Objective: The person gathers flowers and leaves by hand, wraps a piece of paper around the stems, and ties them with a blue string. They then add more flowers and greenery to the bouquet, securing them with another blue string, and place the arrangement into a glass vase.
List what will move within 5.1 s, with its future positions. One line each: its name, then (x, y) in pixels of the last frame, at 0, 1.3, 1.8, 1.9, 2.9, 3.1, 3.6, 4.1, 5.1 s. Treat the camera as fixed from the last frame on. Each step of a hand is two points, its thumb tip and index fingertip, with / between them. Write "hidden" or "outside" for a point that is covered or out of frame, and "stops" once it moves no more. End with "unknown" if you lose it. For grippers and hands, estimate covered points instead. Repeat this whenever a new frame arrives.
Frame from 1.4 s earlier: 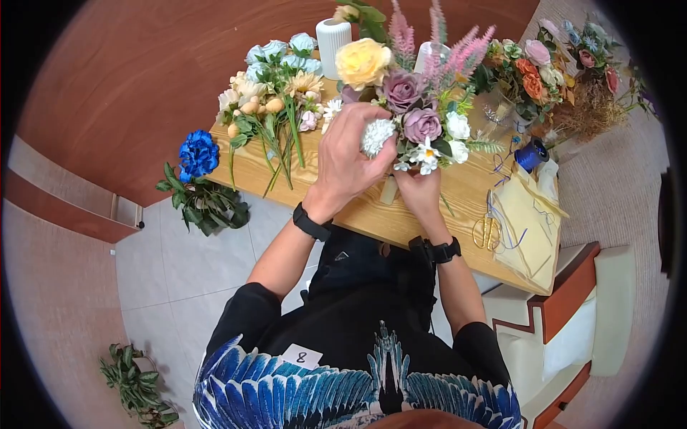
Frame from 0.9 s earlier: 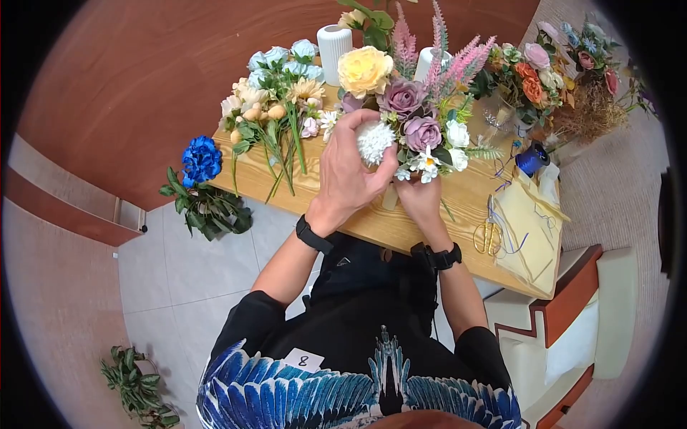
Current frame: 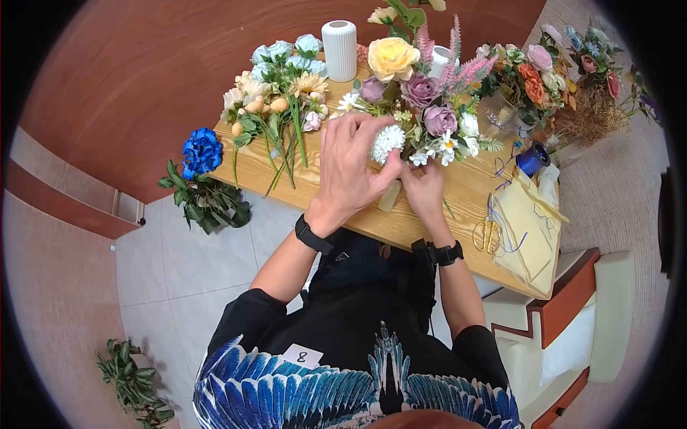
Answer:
mixed bouquet with yellow and purple roses: (419, 102) (423, 97) (423, 99) (423, 100) (405, 94) (384, 92) (405, 40) outside outside
left hand: (390, 151)/(387, 123) (383, 162)/(377, 149) (388, 144)/(374, 119) (392, 139)/(377, 112) (393, 155)/(390, 146) (380, 149)/(376, 140) (401, 92)/(401, 81) outside (453, 5)/outside
right hand: (399, 161)/(405, 158) (397, 160)/(397, 155) (397, 159)/(403, 164) (397, 160)/(403, 163) (395, 161)/(401, 151) (386, 159)/(395, 156) (430, 95)/(437, 76) outside (473, 8)/(473, 5)

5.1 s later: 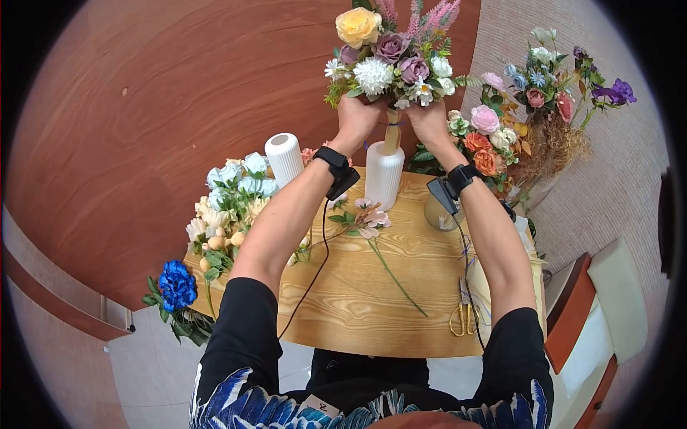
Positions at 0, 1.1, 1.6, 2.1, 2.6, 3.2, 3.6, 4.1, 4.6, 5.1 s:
mixed bouquet with yellow and purple roses: (391, 56) (389, 107) (388, 117) (391, 120) (393, 120) (386, 121) (384, 117) stops
left hand: (384, 101)/(381, 89) (384, 143)/(380, 138) (380, 153)/(373, 149) (382, 156)/(373, 154) (383, 155)/(375, 154) (384, 155)/(377, 148) (384, 155)/(379, 148) (382, 157)/(377, 161) (385, 155)/(380, 155) (379, 153)/(376, 154)
right hand: (405, 98)/(405, 93) (398, 142)/(399, 134) (394, 150)/(398, 141) (394, 151)/(400, 141) (396, 151)/(401, 140) (396, 148)/(397, 141) (393, 147)/(396, 137) (395, 148)/(394, 141) stops

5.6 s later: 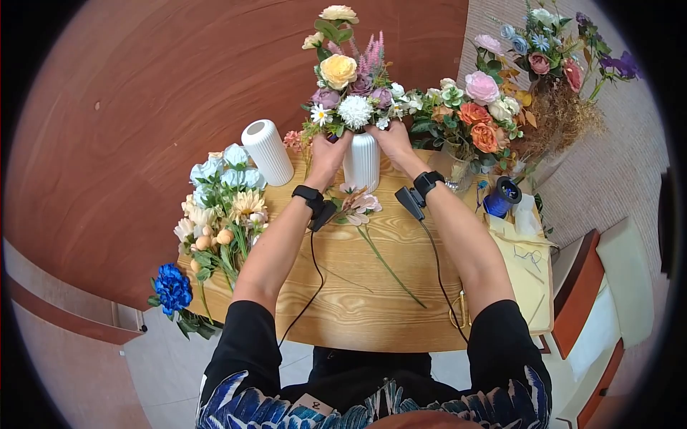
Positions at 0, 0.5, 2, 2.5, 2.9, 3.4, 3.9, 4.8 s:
left hand: (352, 133)/(347, 131) (372, 154)/(357, 135) (360, 129)/(353, 128) (364, 130)/(352, 124) (355, 143)/(329, 134) (304, 180)/(304, 178) (352, 331)/(352, 331) (332, 315)/(336, 333)
right hand: (366, 126)/(369, 121) (368, 129)/(371, 123) (373, 128)/(374, 118) (371, 127)/(374, 120) (384, 140)/(384, 136) (410, 210)/(403, 202) (377, 342)/(372, 334) (396, 326)/(388, 323)

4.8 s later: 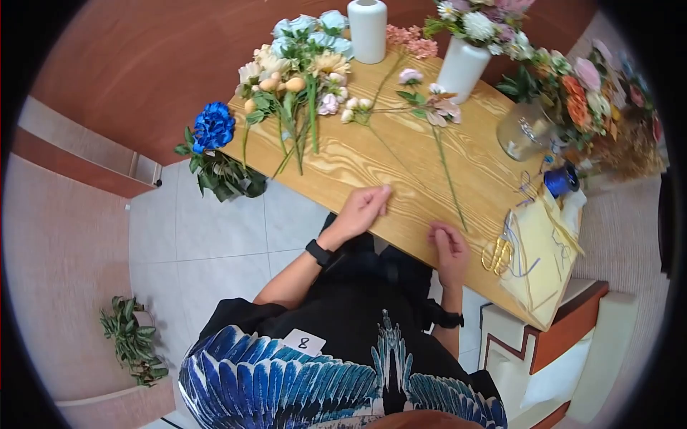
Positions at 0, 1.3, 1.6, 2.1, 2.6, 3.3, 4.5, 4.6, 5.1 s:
light blue flower bunch: (311, 36) (296, 19) (295, 23) (310, 33) (307, 36) stops
coral pink hydrangea stem: (411, 42) (411, 42) (411, 42) (411, 42) (411, 42) (411, 42) (407, 7) (405, 7) (398, 28)
left hand: (387, 189)/(381, 212) (303, 95)/(310, 92) (301, 94)/(308, 91) (303, 99)/(305, 98) (306, 112)/(300, 108) (313, 129)/(298, 112) (307, 123)/(303, 123) (297, 120)/(291, 123) (282, 115)/(269, 110)
right hand: (441, 231)/(434, 225) (436, 226)/(433, 221) (436, 226)/(431, 221) (434, 227)/(431, 222) (435, 225)/(431, 221) (396, 123)/(399, 123) (396, 63)/(393, 61) (396, 70)/(393, 68) (409, 153)/(410, 146)

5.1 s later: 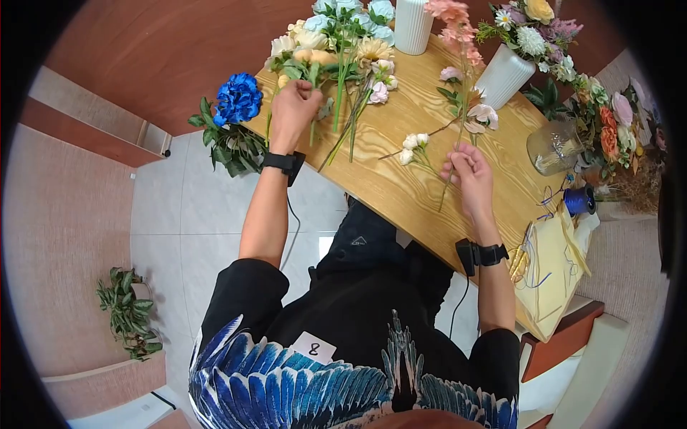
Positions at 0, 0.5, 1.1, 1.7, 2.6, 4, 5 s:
peach peony bunch: (307, 64) (269, 33) (372, 109) (253, 136) (299, 106) (303, 111) (321, 104)
coral pink hydrangea stem: (455, 27) (442, 68) (449, 67) stops
beige dahlia stem: (374, 50) (374, 50) (374, 50) (374, 50) (419, 48) (443, 37) (513, 39)
pale pink rose stem: (378, 91) (378, 91) (378, 91) (378, 91) (399, 71) (381, 90) (381, 90)
small pale buds on curved green stem: (385, 73) (385, 73) (385, 73) (385, 73) (436, 96) (442, 100) (442, 100)
left hand: (321, 95)/(306, 88) (296, 83)/(272, 69) (419, 177)/(405, 153) (300, 181)/(301, 173) (310, 159)/(317, 152) (303, 164)/(307, 154) (322, 155)/(343, 154)
right hand: (452, 155)/(452, 147) (439, 165)/(443, 157) (404, 191)/(403, 185) (363, 134)/(368, 134) (428, 114)/(426, 112) (438, 113)/(429, 105) (510, 121)/(506, 106)

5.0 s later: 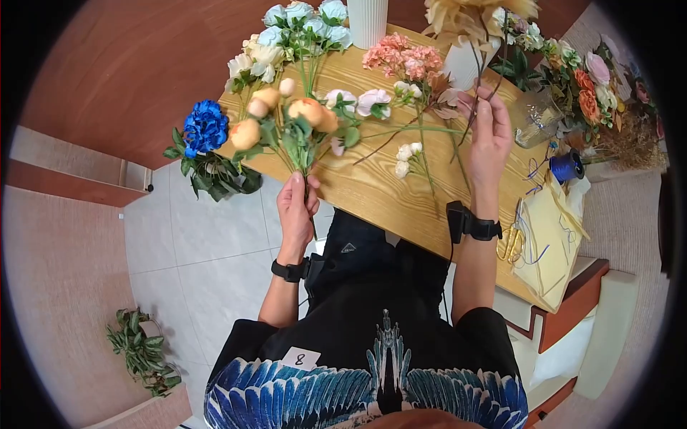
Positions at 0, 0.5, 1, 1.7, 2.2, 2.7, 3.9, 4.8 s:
peach peony bunch: (286, 120) (309, 119) (360, 100) (359, 74) (377, 92) (383, 90) (272, 137) (275, 145)
beige dahlia stem: (472, 16) (484, 21) (472, 75) (484, 98) (512, 99) (577, 130) (486, 90) (374, 58)
left hand: (294, 174)/(315, 167) (327, 168)/(346, 163) (382, 159)/(381, 151) (350, 126)/(350, 122) (341, 142)/(345, 130) (359, 153)/(365, 140) (289, 190)/(281, 173) (293, 198)/(287, 180)
right hand: (481, 105)/(475, 89) (470, 117)/(464, 103) (464, 179)/(455, 168) (477, 197)/(473, 181) (502, 190)/(512, 171) (510, 198)/(522, 172) (461, 177)/(467, 151) (356, 159)/(362, 155)

